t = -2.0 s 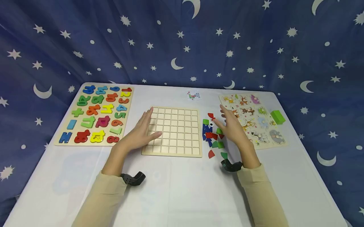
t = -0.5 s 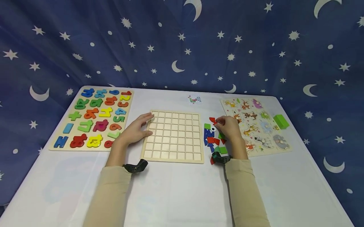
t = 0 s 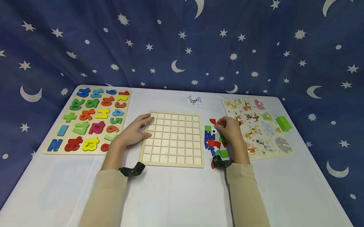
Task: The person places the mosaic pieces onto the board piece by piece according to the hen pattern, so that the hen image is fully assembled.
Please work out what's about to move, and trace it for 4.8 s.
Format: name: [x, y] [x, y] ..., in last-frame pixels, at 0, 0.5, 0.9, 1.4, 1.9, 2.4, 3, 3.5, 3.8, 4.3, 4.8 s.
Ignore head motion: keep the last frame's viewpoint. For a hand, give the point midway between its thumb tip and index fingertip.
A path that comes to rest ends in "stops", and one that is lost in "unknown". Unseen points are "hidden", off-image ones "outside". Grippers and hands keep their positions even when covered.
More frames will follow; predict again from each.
red triangle mosaic piece: [216, 125] [218, 125] [218, 125] [220, 125] [220, 125] [219, 125] [218, 125] [209, 119] [186, 118] [156, 125] [152, 125]
right hand: [216, 126] [217, 126] [216, 125] [218, 125] [219, 125] [219, 128] [217, 127] [207, 121] [184, 120] [154, 124] [152, 125]

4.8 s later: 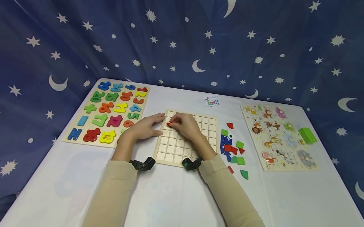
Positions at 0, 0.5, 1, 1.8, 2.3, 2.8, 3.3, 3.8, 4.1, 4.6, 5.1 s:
red quarter-circle mosaic piece: [230, 125] [230, 125] [230, 125] [230, 125] [230, 125] [230, 125] [231, 125] [232, 126] [226, 119] [193, 116] [185, 117]
right hand: [169, 124] [168, 126] [168, 126] [215, 126] [230, 134] [230, 126] [229, 126] [230, 126] [223, 119] [193, 117] [185, 116]

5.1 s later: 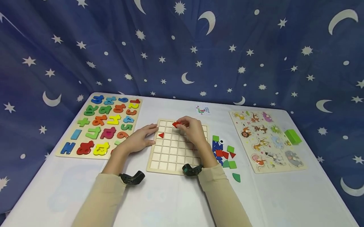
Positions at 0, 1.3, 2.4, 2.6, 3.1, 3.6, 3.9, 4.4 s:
red quarter-circle mosaic piece: [176, 124] [170, 129] stops
right hand: [176, 124] [171, 127] [170, 128] [169, 128] [170, 128] [170, 128] [170, 127] [192, 123]

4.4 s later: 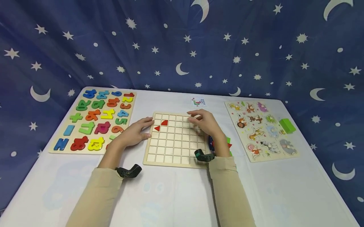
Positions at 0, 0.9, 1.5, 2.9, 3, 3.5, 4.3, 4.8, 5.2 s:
white eye mosaic tile: [218, 132] [218, 132] [219, 129] [184, 121] [180, 122] [173, 126] [169, 128] [168, 129] [166, 129]
right hand: [188, 116] [217, 132] [218, 130] [181, 122] [178, 123] [171, 127] [167, 129] stops

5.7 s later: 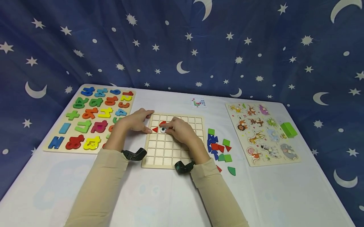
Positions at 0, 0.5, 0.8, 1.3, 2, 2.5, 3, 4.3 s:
right hand: [162, 129] [162, 129] [161, 129] [162, 128] [164, 129] [163, 129] [161, 129] [208, 128]

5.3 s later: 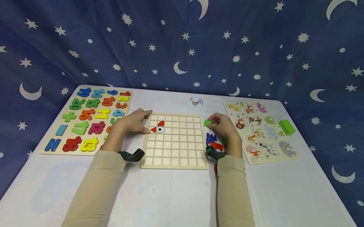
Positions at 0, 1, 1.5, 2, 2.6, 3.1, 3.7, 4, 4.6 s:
green square mosaic tile: [208, 123] [172, 124] [160, 135] stops
right hand: [208, 123] [172, 123] [161, 133] [160, 135] [162, 136] [161, 138] [160, 137] [160, 138] [163, 134]

